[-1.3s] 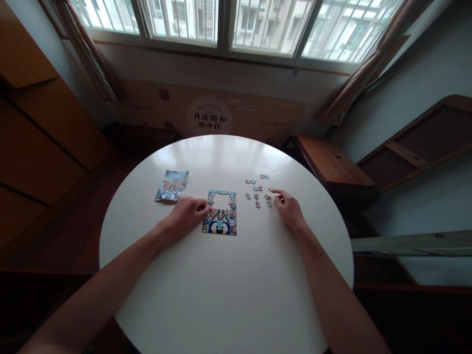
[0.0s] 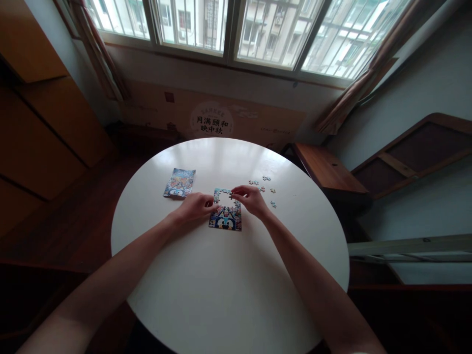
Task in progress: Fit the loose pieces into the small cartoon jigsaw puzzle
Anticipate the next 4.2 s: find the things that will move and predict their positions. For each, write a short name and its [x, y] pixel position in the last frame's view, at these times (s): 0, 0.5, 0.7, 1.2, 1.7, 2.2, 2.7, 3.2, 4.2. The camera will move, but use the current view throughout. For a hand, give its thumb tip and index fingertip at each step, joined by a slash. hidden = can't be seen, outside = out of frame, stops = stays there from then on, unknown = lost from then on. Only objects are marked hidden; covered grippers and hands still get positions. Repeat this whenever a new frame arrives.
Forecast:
small colorful jigsaw piece: [232, 196] [227, 205] [227, 204] [226, 205] [227, 206] hidden hidden hidden hidden
left hand: [220, 206]/[209, 210] [221, 211]/[207, 211] [222, 211]/[207, 210] [221, 210]/[208, 211] [221, 209]/[207, 211] [219, 215]/[217, 199] stops
right hand: [229, 195]/[231, 193] [227, 204]/[226, 203] [227, 204]/[226, 204] [227, 204]/[225, 203] [234, 200]/[229, 199] [237, 201]/[232, 200] [256, 187]/[250, 185] [269, 195]/[262, 191] [266, 197]/[264, 197]

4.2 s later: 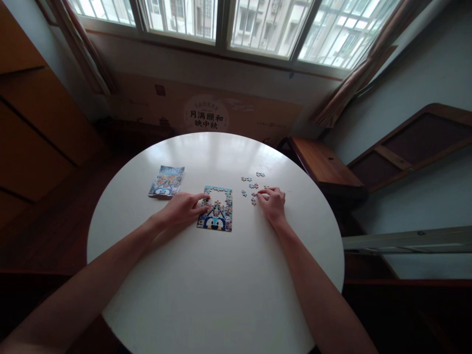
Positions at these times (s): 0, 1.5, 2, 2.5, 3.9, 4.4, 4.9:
small colorful jigsaw piece: [254, 195] [222, 193] [230, 188] [224, 192] [221, 194] [216, 196] [211, 201]
right hand: [259, 194]/[257, 193] [224, 193]/[220, 193] [232, 186]/[230, 187] [224, 190]/[223, 188] [223, 195]/[221, 192] [220, 197]/[214, 194] [214, 205]/[206, 203]

